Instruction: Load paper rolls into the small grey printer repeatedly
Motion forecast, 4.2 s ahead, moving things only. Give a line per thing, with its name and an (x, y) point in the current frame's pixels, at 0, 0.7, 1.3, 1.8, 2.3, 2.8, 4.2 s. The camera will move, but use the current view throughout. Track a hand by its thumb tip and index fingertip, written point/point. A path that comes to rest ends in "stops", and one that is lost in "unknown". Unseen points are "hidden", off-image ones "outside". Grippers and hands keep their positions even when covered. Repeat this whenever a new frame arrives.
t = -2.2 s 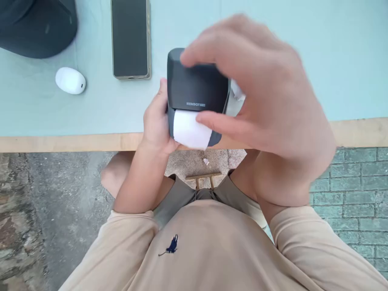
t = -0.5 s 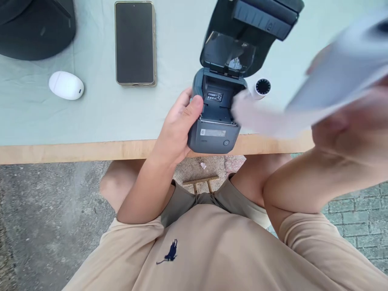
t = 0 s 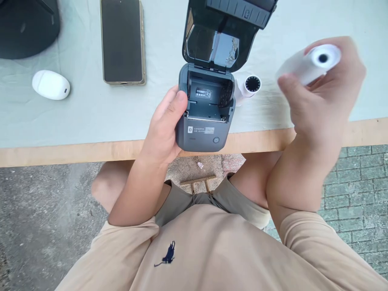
small grey label printer: (207, 101) (206, 100) (203, 102) (202, 108) (204, 100) (207, 102) (207, 109)
white paper roll with narrow core: (309, 66) (291, 74) stops
white paper roll with wide black core: (249, 86) (245, 84) (307, 49) (213, 92) (204, 109) (211, 114) (208, 138)
left hand: (184, 85)/(204, 76) (182, 86)/(206, 76) (181, 87)/(200, 81) (187, 93)/(197, 85) (204, 118)/(199, 93) (204, 134)/(198, 86) (168, 87)/(203, 92)
right hand: (276, 79)/(291, 63) (243, 104)/(241, 77) (311, 54)/outside (222, 102)/(215, 98) (203, 143)/(205, 137) (253, 78)/(267, 6) (233, 104)/(214, 74)

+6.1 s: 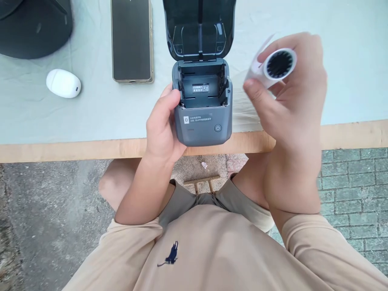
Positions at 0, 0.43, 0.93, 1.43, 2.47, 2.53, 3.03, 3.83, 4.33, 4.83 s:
small grey label printer: (202, 95) (204, 94) (209, 95) (208, 99) (211, 103) (210, 103) (213, 98) (215, 95) (215, 100) (212, 103)
white paper roll with narrow core: (300, 72) (300, 72) (319, 57) (239, 83) (212, 96) (210, 99) (218, 108) (219, 118) (218, 128) (217, 130)
white paper roll with wide black core: (272, 69) (248, 82) stops
left hand: (177, 86)/(196, 75) (179, 86)/(199, 79) (186, 83)/(201, 79) (197, 92)/(203, 78) (197, 97)/(203, 77) (196, 96)/(203, 78) (217, 120)/(204, 79) (213, 127)/(201, 81) (211, 130)/(200, 86) (215, 122)/(202, 85)
right hand: (241, 90)/(252, 67) (286, 82)/(333, 18) (302, 79)/(356, 21) (241, 104)/(238, 80) (237, 94)/(227, 80) (235, 102)/(225, 89) (230, 117)/(232, 113) (254, 85)/(243, 76) (237, 114)/(233, 92) (233, 113)/(227, 108)

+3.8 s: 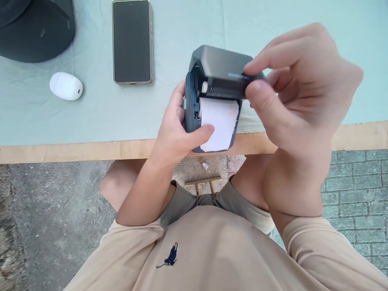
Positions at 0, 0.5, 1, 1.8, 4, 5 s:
small grey label printer: (214, 97) (214, 102) (211, 105) (215, 108) (214, 104) (195, 98)
white paper roll with narrow core: (218, 120) (217, 130) (216, 132) (216, 139) (310, 59) hidden
white paper roll with wide black core: (248, 83) (248, 83) (248, 83) (248, 83) (248, 83) (289, 56)
left hand: (212, 129)/(201, 83) (211, 132)/(199, 88) (214, 124)/(202, 87) (187, 99)/(206, 88) (195, 102)/(211, 84) (163, 89)/(183, 69)
right hand: (252, 87)/(242, 79) (236, 116)/(232, 94) (232, 115)/(226, 110) (246, 96)/(235, 77) (277, 82)/(286, 60) (287, 78)/(298, 31)

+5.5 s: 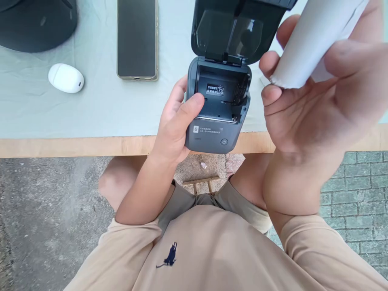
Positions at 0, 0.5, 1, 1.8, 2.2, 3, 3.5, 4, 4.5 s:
small grey label printer: (218, 99) (216, 102) (218, 98) (223, 105) (221, 106) (223, 100) (224, 104) (223, 104) (211, 95)
white paper roll with wide black core: (315, 39) (262, 79) (226, 106) (225, 134) (219, 137) (222, 122) (225, 106) (233, 103) (312, 48)
left hand: (204, 94)/(203, 76) (211, 98)/(207, 76) (210, 98)/(209, 77) (224, 126)/(210, 78) (216, 104)/(218, 86) (192, 83)/(212, 80) (207, 91)/(223, 81) (203, 88)/(216, 79) (181, 79)/(202, 76)

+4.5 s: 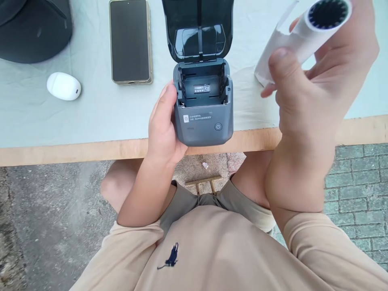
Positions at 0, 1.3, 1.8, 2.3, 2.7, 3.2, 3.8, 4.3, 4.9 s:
small grey label printer: (203, 95) (205, 96) (209, 102) (209, 101) (212, 99) (214, 101) (218, 103) (217, 104) (214, 107)
white paper roll with narrow core: hidden (321, 44) (269, 72) (214, 101) (216, 109) (219, 115) (221, 128) (222, 133) (214, 141)
white paper roll with wide black core: (300, 42) (247, 84) stops
left hand: (172, 81)/(193, 77) (173, 81)/(196, 67) (193, 90)/(191, 70) (195, 96)/(198, 75) (215, 125)/(198, 75) (216, 128)/(202, 72) (217, 139)/(206, 80) (218, 143)/(201, 69) (199, 102)/(206, 86)
right hand: (273, 57)/(277, 49) (327, 51)/(320, 27) unknown

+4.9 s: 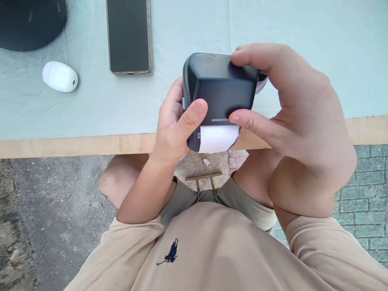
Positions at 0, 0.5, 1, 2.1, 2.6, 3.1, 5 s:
small grey label printer: (218, 100) (218, 101) (221, 100) (223, 96) (211, 94) (213, 93) (215, 94)
white paper roll with narrow core: (218, 137) (218, 139) (221, 138) (223, 103) (274, 75) (359, 29) hidden
white paper roll with wide black core: (262, 82) (262, 82) (262, 82) (262, 82) (262, 82) (262, 82) (267, 43)
left hand: (203, 93)/(210, 76) (202, 104)/(208, 75) (182, 82)/(218, 81) (203, 93)/(216, 65) (186, 80)/(206, 72) (187, 79)/(201, 64) (199, 83)/(202, 63)
right hand: (234, 116)/(228, 68) (229, 120)/(228, 69) (251, 99)/(237, 63) (231, 104)/(221, 77) unknown

